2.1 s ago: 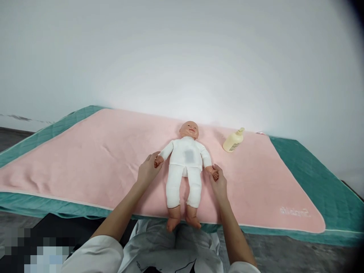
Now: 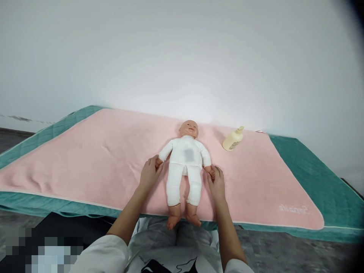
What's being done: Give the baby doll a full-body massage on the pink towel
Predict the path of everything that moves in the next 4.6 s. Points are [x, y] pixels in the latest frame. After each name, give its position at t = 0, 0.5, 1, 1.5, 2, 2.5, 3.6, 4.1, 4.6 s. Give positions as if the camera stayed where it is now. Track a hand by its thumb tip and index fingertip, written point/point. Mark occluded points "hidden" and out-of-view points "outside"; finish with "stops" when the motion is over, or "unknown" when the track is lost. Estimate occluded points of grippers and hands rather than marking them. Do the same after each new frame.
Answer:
left hand: [162, 164]/[158, 156] [158, 160]/[154, 152] [187, 148]/[185, 138] [188, 157]/[188, 144] [188, 158]/[187, 144] [188, 158]/[188, 145] [189, 159]/[192, 153] [185, 153]/[183, 142] [182, 152]/[183, 143]
right hand: [210, 174]/[211, 165] [213, 171]/[213, 166] [195, 152]/[197, 141] [190, 155]/[187, 148] [188, 158]/[184, 150] [189, 155]/[193, 145] [190, 155]/[194, 146] [193, 154]/[194, 145] [190, 157]/[184, 155]

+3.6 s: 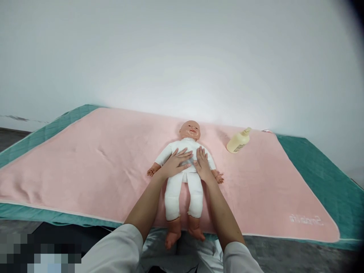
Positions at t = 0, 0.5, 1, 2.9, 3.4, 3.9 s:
left hand: [191, 165]/[194, 157] [186, 157]/[183, 145] [183, 156]/[184, 145] [188, 158]/[193, 153] [183, 154]/[184, 145] [183, 154]/[185, 145]
right hand: [192, 160]/[196, 148] [195, 158]/[196, 148] [192, 163]/[185, 160] unknown

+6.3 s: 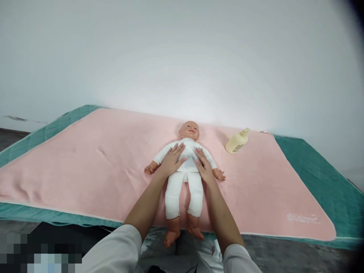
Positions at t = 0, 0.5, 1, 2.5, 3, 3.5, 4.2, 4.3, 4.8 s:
right hand: [196, 160]/[194, 151] [189, 168]/[182, 162] [191, 161]/[189, 151] [225, 174]/[223, 176] unknown

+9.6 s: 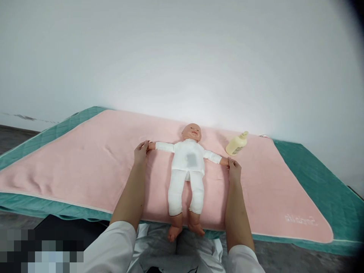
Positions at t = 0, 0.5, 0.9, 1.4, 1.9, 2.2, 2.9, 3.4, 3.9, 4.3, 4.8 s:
left hand: [147, 142]/[149, 141] [147, 143]/[148, 142] [148, 142]/[148, 142] [147, 141]/[148, 143] [147, 144]/[149, 141] [148, 144]/[149, 141] [145, 144]/[148, 143] [146, 146]/[148, 144] [154, 153]/[155, 146] [162, 209]/[169, 195] [170, 214]/[179, 208]

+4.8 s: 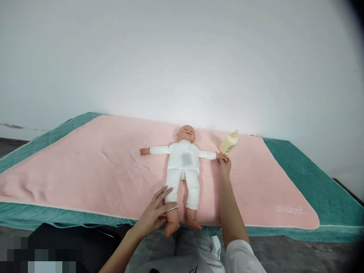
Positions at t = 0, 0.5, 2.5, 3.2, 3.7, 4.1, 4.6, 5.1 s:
left hand: [168, 213]/[176, 206] [163, 170]/[165, 161] [155, 200]/[153, 193] [162, 219]/[158, 211] [160, 166]/[153, 158] [191, 140]/[190, 141] [194, 151]/[188, 145] [177, 146]/[171, 138]
right hand: [219, 156]/[223, 155] [218, 152]/[224, 149] [222, 157]/[222, 159] [221, 157]/[223, 161] [219, 147]/[223, 146] [189, 162]/[186, 158] [188, 164]/[183, 160] [206, 156]/[208, 150]

